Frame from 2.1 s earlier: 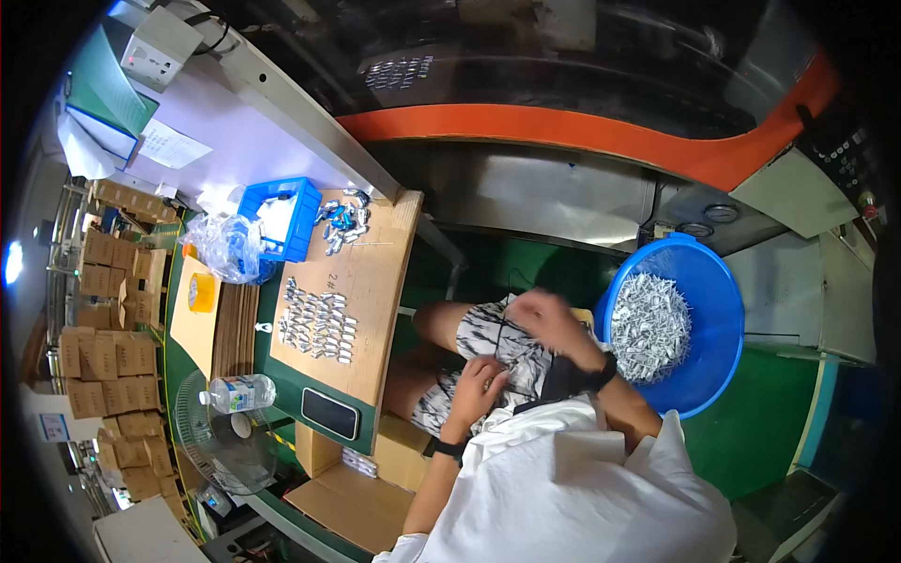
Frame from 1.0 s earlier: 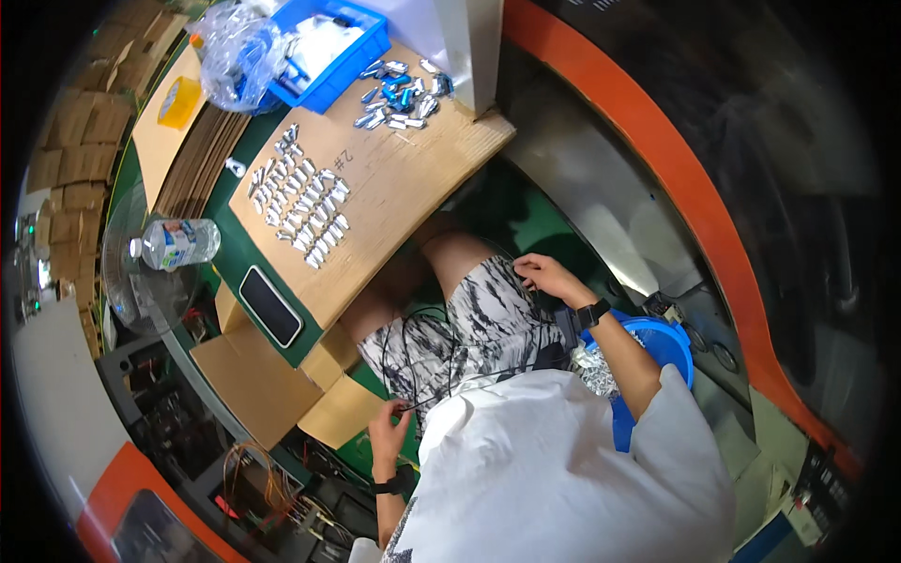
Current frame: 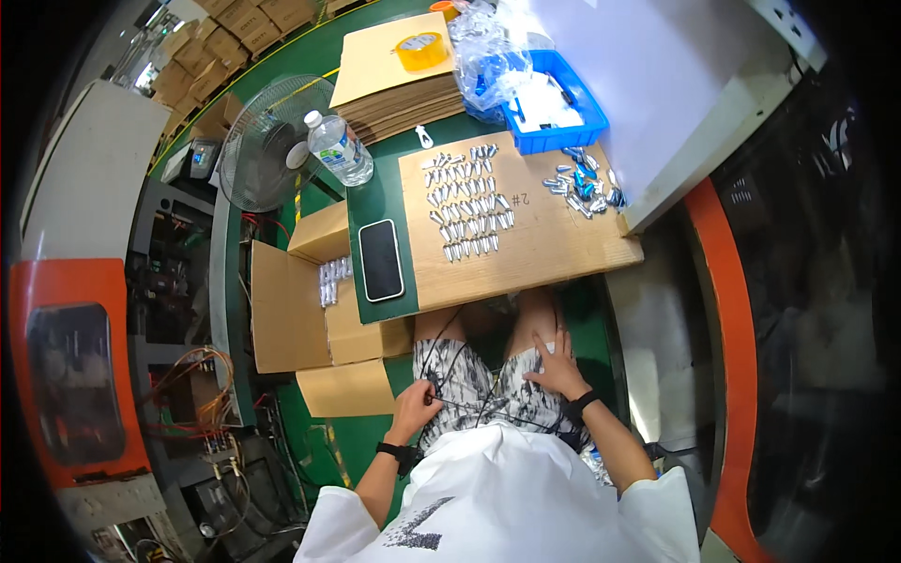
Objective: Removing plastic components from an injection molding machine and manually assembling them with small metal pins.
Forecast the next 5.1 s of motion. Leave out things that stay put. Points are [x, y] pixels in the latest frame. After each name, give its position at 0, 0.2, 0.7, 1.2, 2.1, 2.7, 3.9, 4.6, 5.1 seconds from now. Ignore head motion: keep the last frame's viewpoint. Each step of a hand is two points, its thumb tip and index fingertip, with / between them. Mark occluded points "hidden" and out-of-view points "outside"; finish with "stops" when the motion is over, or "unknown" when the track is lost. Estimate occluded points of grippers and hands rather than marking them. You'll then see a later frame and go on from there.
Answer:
thin black cable: [479, 408] [481, 404] [498, 368] [513, 353] [527, 348] [507, 374] [514, 356] [528, 346] [517, 346]
left hand: [437, 401]/[429, 394] [449, 390]/[446, 385] [480, 412]/[486, 405] [374, 392]/[371, 378] [469, 382]/[441, 351] [434, 376]/[413, 363] [442, 362]/[423, 347] [459, 345]/[459, 335] [455, 342]/[454, 333]
right hand: [527, 379]/[536, 334] [530, 362]/[543, 329] [505, 358]/[514, 343] [583, 321]/[575, 334] [544, 362]/[545, 359] [540, 396]/[532, 390] [535, 364]/[532, 358] [539, 356]/[537, 347] [536, 354]/[533, 345]

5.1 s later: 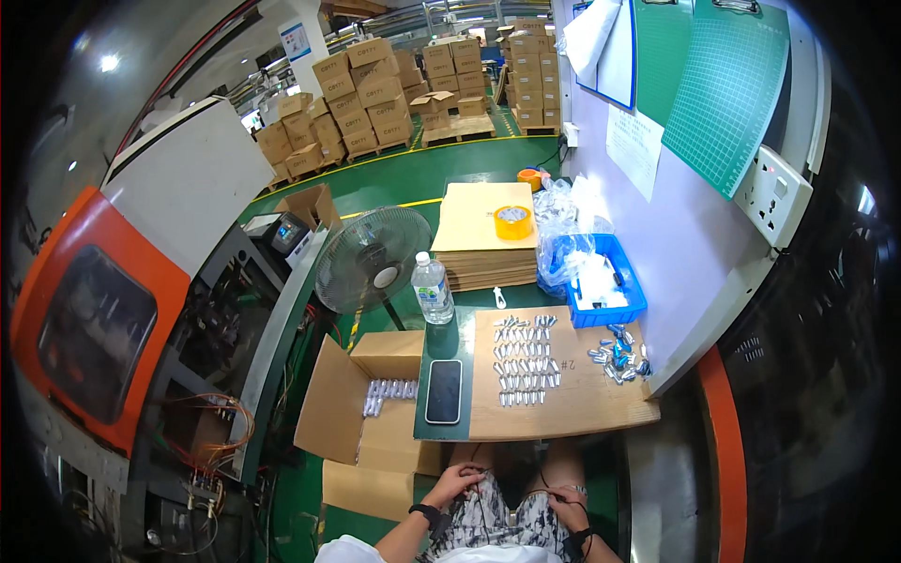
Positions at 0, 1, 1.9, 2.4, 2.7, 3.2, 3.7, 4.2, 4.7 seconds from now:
thin black cable: [535, 488] [542, 489] [531, 495] [551, 466] [551, 479] [541, 481] [536, 490] [545, 515] [523, 503]
left hand: [481, 476]/[482, 469] [466, 472]/[469, 468] [477, 476]/[479, 471] [479, 475]/[481, 471] [478, 477]/[480, 471] [477, 476]/[479, 472] [492, 486]/[489, 471] [555, 493]/[537, 500] [538, 481]/[536, 476]
right hand: [551, 497]/[549, 490] [547, 506]/[543, 496] [575, 513]/[570, 508] [598, 494]/[595, 491] [579, 486]/[580, 482] [593, 475]/[593, 475] [597, 516]/[593, 516] [626, 487]/[618, 481] [618, 462]/[608, 462]

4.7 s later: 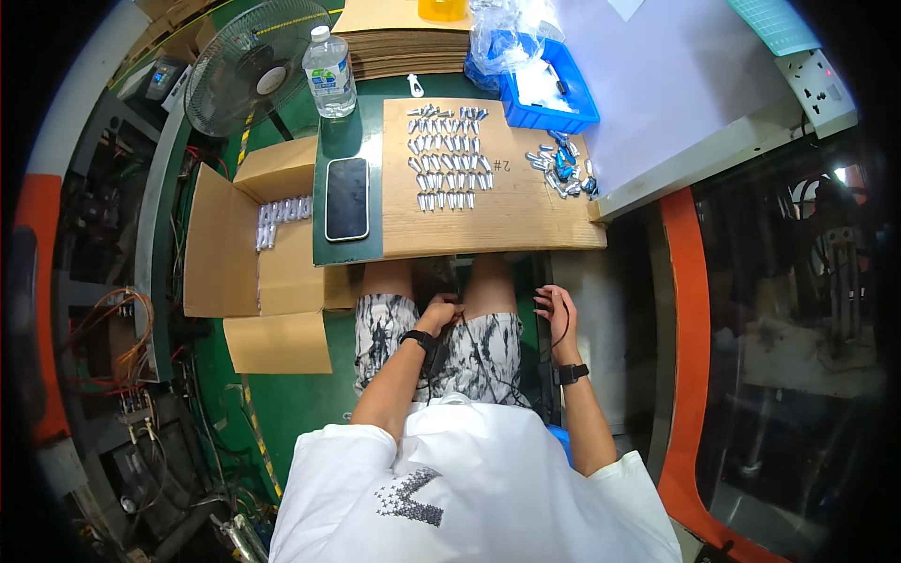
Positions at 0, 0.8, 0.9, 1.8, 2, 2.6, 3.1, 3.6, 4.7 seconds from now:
thin black cable: [450, 331] [487, 301] [494, 304] [484, 341] [484, 334] [450, 327] [455, 310] [412, 283] [434, 271]
left hand: [463, 303]/[459, 298] [502, 315]/[507, 327] [511, 309]/[521, 315] [490, 317]/[489, 316] [498, 325]/[499, 320] [423, 311]/[407, 289] [446, 354]/[434, 340] [391, 306]/[392, 295] [410, 280]/[411, 262]
right hand: [557, 289]/[544, 286] [498, 345]/[500, 343] [502, 356]/[505, 352] [483, 327]/[474, 312] [481, 325]/[483, 313] [501, 291]/[491, 311] [487, 295]/[486, 311] [485, 294]/[485, 302] [478, 302]/[479, 308]

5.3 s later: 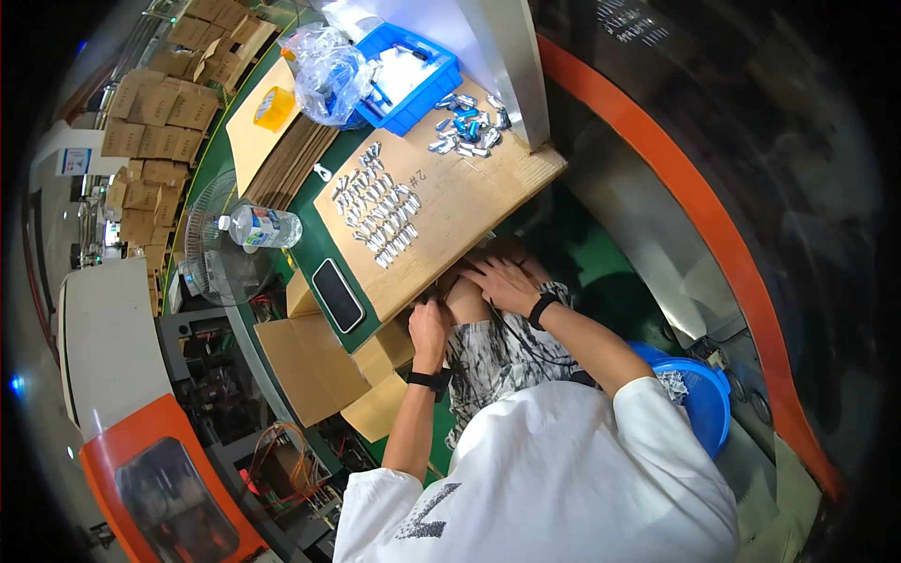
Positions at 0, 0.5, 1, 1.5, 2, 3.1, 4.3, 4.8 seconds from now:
thin black cable: [493, 324] [458, 289] [446, 292] [467, 305] [463, 302] [430, 318] [433, 319] [463, 304]
left hand: [437, 306]/[432, 297] [443, 322]/[433, 311] [436, 322]/[425, 314] [454, 334]/[422, 322] [458, 325]/[429, 314] [432, 349]/[426, 339] [436, 345]/[432, 342] [456, 331]/[430, 316]
right hand: [485, 290]/[460, 265] [484, 282]/[468, 258] [481, 274]/[459, 254] [491, 281]/[479, 272] [507, 278]/[501, 271] [525, 306]/[515, 299] [472, 290]/[466, 279] [456, 257]/[454, 244]

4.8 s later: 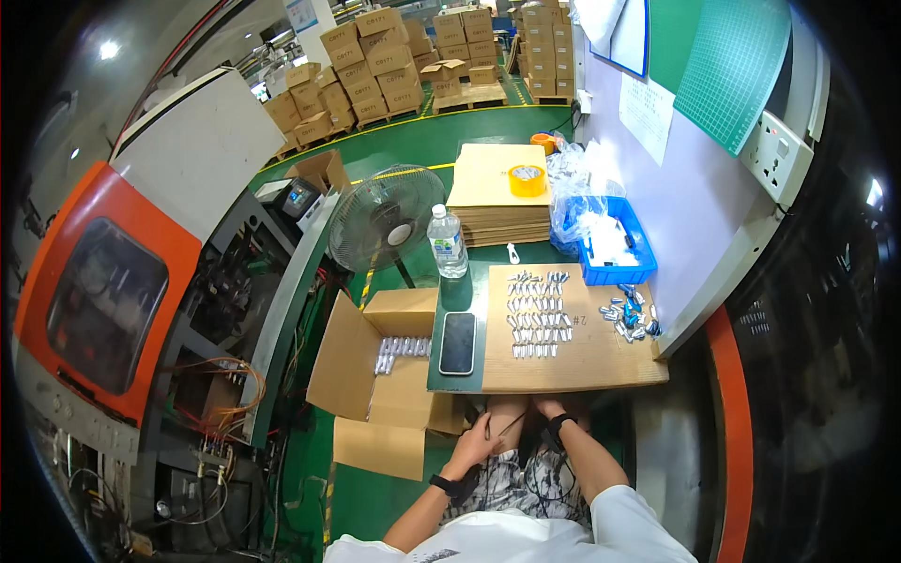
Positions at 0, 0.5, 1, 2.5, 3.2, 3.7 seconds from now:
thin black cable: [510, 425] [520, 438] [473, 434] [469, 430] [422, 426] [472, 499]
left hand: [501, 438]/[487, 414] [485, 420]/[486, 417] [439, 430]/[441, 430] [380, 406]/[383, 402] [498, 488]/[497, 479] [460, 481]/[451, 479]
right hand: [525, 389]/[528, 379] [532, 396]/[535, 382] [564, 431]/[564, 429] [530, 432]/[527, 418] [600, 500]/[607, 504] [623, 454]/[620, 448]

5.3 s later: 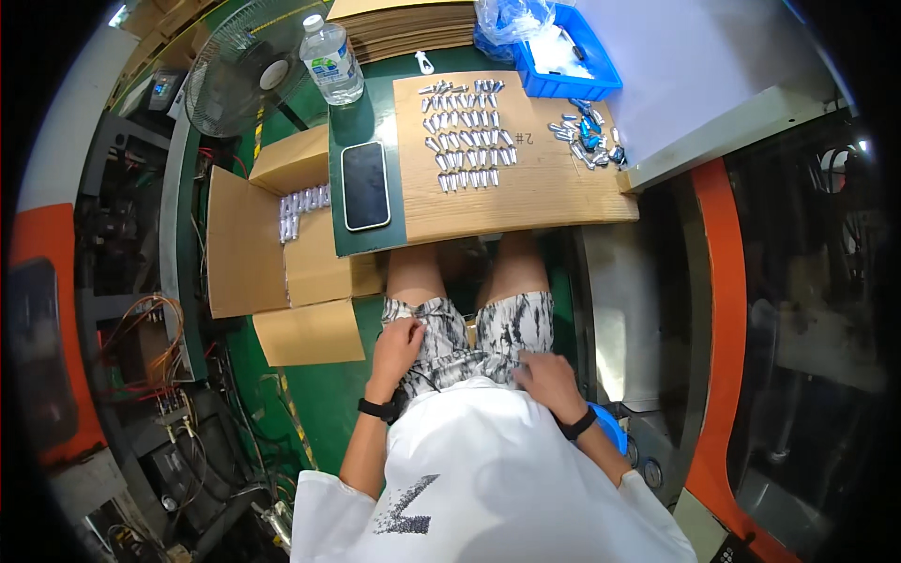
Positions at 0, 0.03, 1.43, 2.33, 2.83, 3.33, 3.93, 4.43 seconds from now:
left hand: [423, 327]/[417, 325] [422, 328]/[417, 326] [470, 219]/[469, 219] [469, 230]/[495, 247] [563, 331]/[539, 323] [543, 300]/[544, 282] [449, 176]/[456, 183] [439, 172]/[451, 179]
right hand: [521, 370]/[528, 355] [522, 366]/[529, 352] [448, 360]/[453, 369] [560, 225]/[537, 228] [603, 202]/[583, 199] [603, 207]/[582, 207] [438, 337]/[455, 351] [429, 330]/[449, 350]

